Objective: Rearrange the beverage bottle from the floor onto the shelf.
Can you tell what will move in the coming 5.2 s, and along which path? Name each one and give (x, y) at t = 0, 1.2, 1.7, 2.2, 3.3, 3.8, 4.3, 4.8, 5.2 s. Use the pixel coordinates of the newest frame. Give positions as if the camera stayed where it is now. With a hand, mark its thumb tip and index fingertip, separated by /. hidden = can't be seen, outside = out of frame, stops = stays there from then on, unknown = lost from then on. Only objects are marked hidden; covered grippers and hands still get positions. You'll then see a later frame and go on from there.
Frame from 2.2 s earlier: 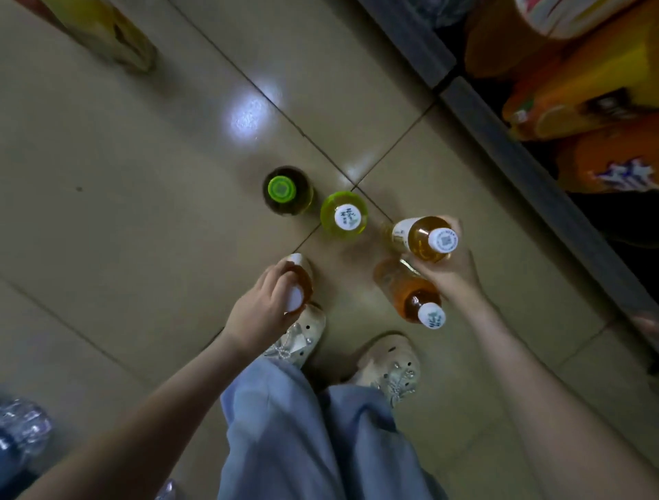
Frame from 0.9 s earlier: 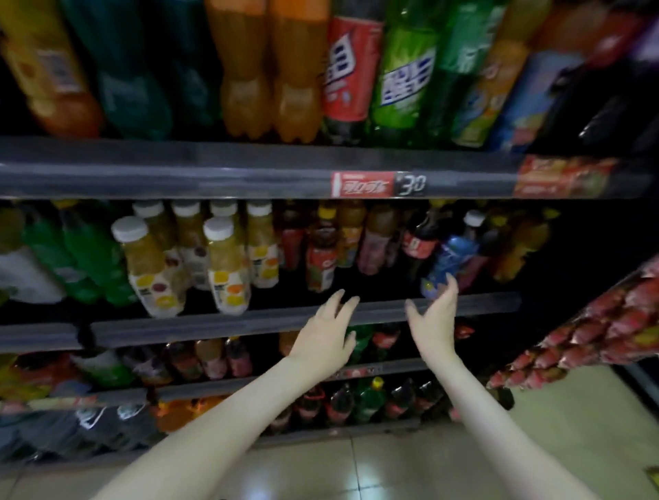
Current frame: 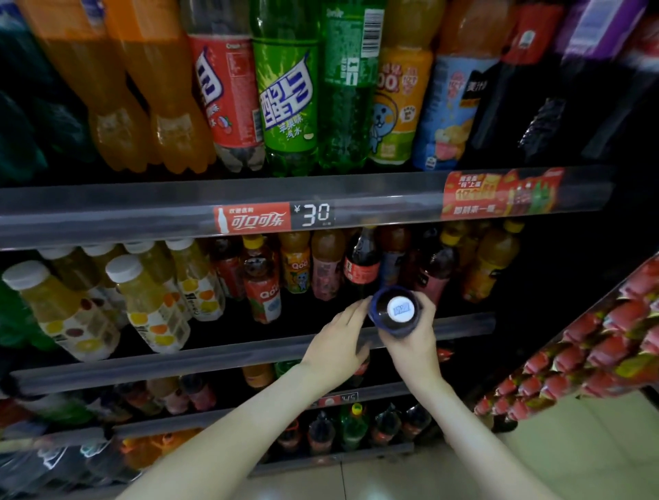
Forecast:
blue-label bottle with white cap: (395, 311) (287, 339) (268, 474) outside outside hidden hidden hidden hidden
dark cola bottle with yellow cap: (361, 264) (368, 303) (311, 446) outside outside stops
left hand: (368, 339)/(370, 291) (315, 361)/(282, 316) unknown
right hand: (377, 327)/(404, 291) (342, 316)/(370, 282) unknown

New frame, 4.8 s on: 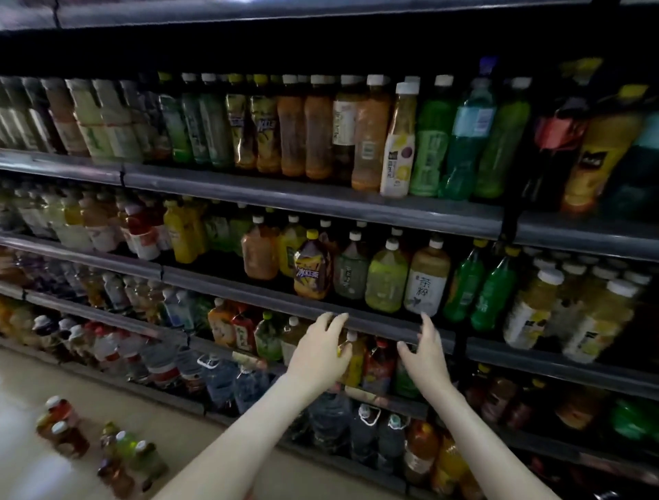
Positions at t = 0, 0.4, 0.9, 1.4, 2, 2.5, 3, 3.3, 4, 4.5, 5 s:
large yellow tea bottle with white label: (426, 278) (426, 278) (424, 279) (423, 301) (412, 315) (307, 364) (307, 375) (321, 374) (324, 379) (305, 389) (308, 472)
large orange juice bottle with white cap: hidden (319, 344) (319, 344) (319, 344) (319, 344) (319, 344) (319, 344) (321, 346) (297, 360) (262, 386) (282, 470)
left hand: (351, 338)/(344, 306) (370, 297)/(370, 266) (386, 295)/(390, 261) (414, 318)/(417, 280) (410, 336)/(404, 295) (306, 382)/(306, 345) (299, 359)/(303, 346) (320, 341)/(311, 317) (302, 350)/(300, 341) (273, 368)/(271, 365) (291, 466)/(289, 454)
right hand: (400, 338)/(423, 309) (421, 292)/(433, 260) (409, 280)/(422, 259) (419, 311)/(430, 299) (395, 315)/(399, 290) (298, 350)/(307, 347) (311, 361)/(318, 367) (328, 352)/(335, 360) (340, 359)/(342, 363) (314, 370)/(321, 373) (307, 469)/(315, 467)

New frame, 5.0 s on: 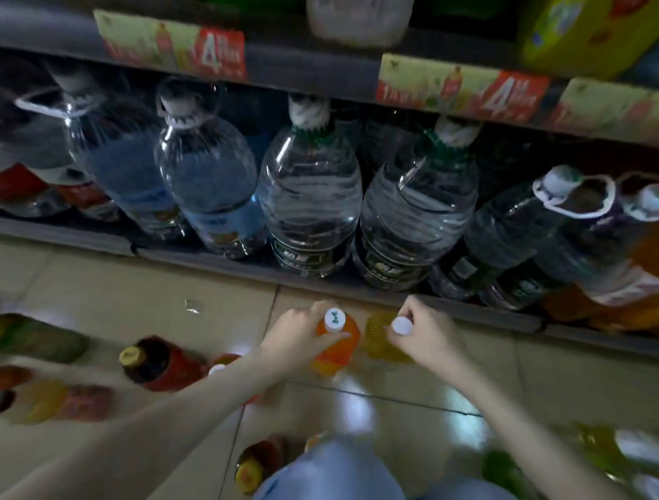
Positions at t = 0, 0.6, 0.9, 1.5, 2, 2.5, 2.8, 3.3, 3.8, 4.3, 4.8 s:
large yellow tea bottle with white label: (389, 336) (396, 373) (396, 373) (396, 373) (396, 373) (396, 373) (396, 373) (396, 373) (396, 373) (392, 371) (428, 312)
large orange juice bottle with white cap: (335, 342) (311, 365) stops
large green tea bottle with green cap: outside outside outside outside outside (198, 129) (271, 135) (422, 213) (365, 316) (364, 330) hidden
left hand: (348, 329)/(334, 305) (333, 360)/(334, 331) (352, 64)/(351, 99) outside outside outside outside (486, 198)/(452, 100) (381, 333)/(369, 270) (366, 350)/(367, 300) (414, 354)/(422, 267)
right hand: (385, 329)/(404, 324) (373, 340)/(387, 326) outside outside outside (259, 119)/outside (258, 207)/(271, 14) (433, 233)/(451, 148) (371, 350)/(379, 282) (391, 369)/(405, 360) (442, 285)/(482, 285)

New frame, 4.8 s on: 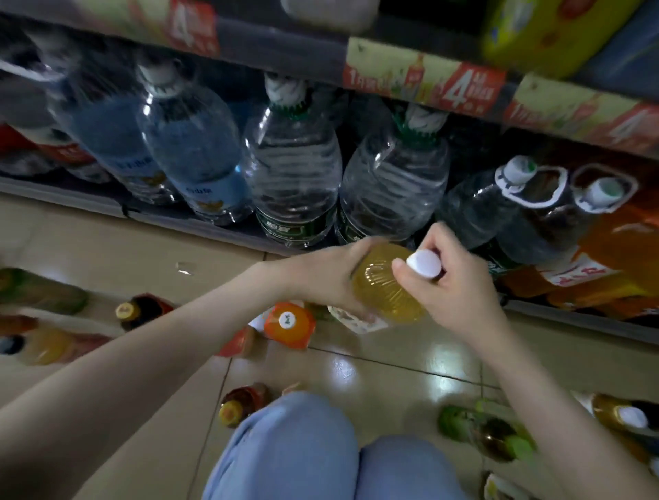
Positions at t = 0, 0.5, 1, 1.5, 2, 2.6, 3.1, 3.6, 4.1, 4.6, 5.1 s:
large yellow tea bottle with white label: (383, 286) hidden hidden hidden hidden outside outside stops
large green tea bottle with green cap: hidden hidden hidden hidden (311, 282) (311, 282) (311, 282) (310, 290) (324, 297) hidden hidden

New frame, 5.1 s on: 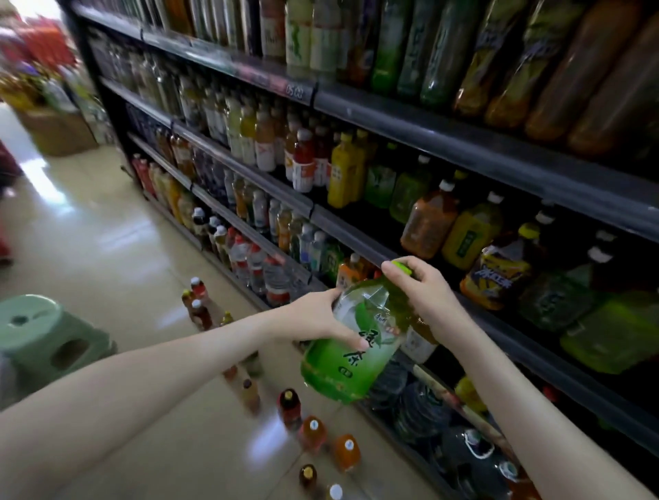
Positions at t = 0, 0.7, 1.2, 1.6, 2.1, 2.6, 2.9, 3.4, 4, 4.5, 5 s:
large orange juice bottle with white cap: (347, 452) (347, 452) (347, 452) (347, 452) (347, 452) (347, 452) (347, 452) (345, 447) (352, 449) (392, 442) (391, 379)
large green tea bottle with green cap: (357, 338) (369, 225) (359, 197) (366, 192) (373, 187) (363, 191) stops
left hand: (369, 345)/(364, 298) (363, 244)/(371, 202) (342, 197)/(350, 173) (343, 191)/(344, 173) (340, 196)/(350, 171) (350, 262)/(356, 236) (348, 367)/(360, 349) (320, 435)/(327, 421) (343, 446)/(362, 416) (384, 444)/(417, 410) (389, 351)/(410, 340)
right hand: (381, 261)/(381, 270) (352, 235)/(379, 195) (339, 199)/(368, 178) (356, 195)/(382, 175) (363, 194)/(388, 173) (353, 259)/(364, 240) (364, 373)/(368, 364) (340, 447)/(349, 435) (349, 432)/(359, 428) (403, 396)/(409, 394) (389, 340)/(410, 339)

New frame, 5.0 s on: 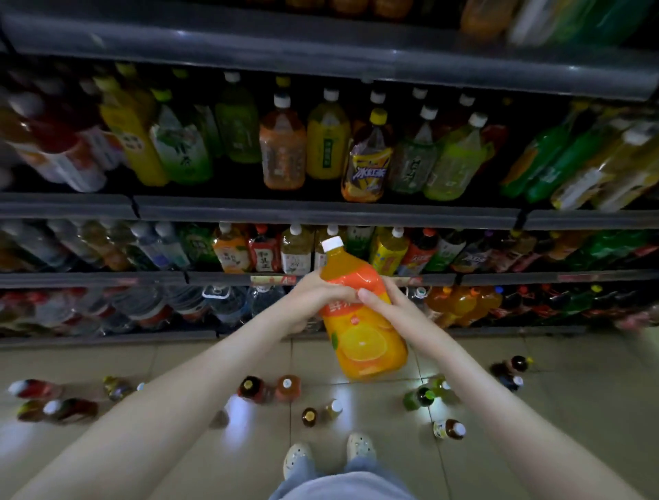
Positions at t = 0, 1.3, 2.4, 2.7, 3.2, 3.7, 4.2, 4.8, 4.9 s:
large orange juice bottle with white cap: (359, 314) (290, 283) (429, 207) (463, 205) (515, 211) (507, 221) (444, 249) (452, 221) (460, 217)
left hand: (363, 302)/(360, 276) (290, 250)/(279, 245) (387, 156)/(386, 111) (405, 155)/(407, 122) (475, 148)/(482, 114) (472, 167)/(484, 132) (449, 261)/(438, 217) (402, 150)/(385, 126) (388, 146)/(374, 115)
right hand: (355, 293)/(359, 274) (298, 228)/(295, 241) (439, 159)/(439, 161) (480, 157)/(478, 158) (532, 169)/(531, 166) (517, 184)/(517, 179) (442, 218)/(447, 206) (461, 180)/(462, 181) (470, 174)/(471, 174)

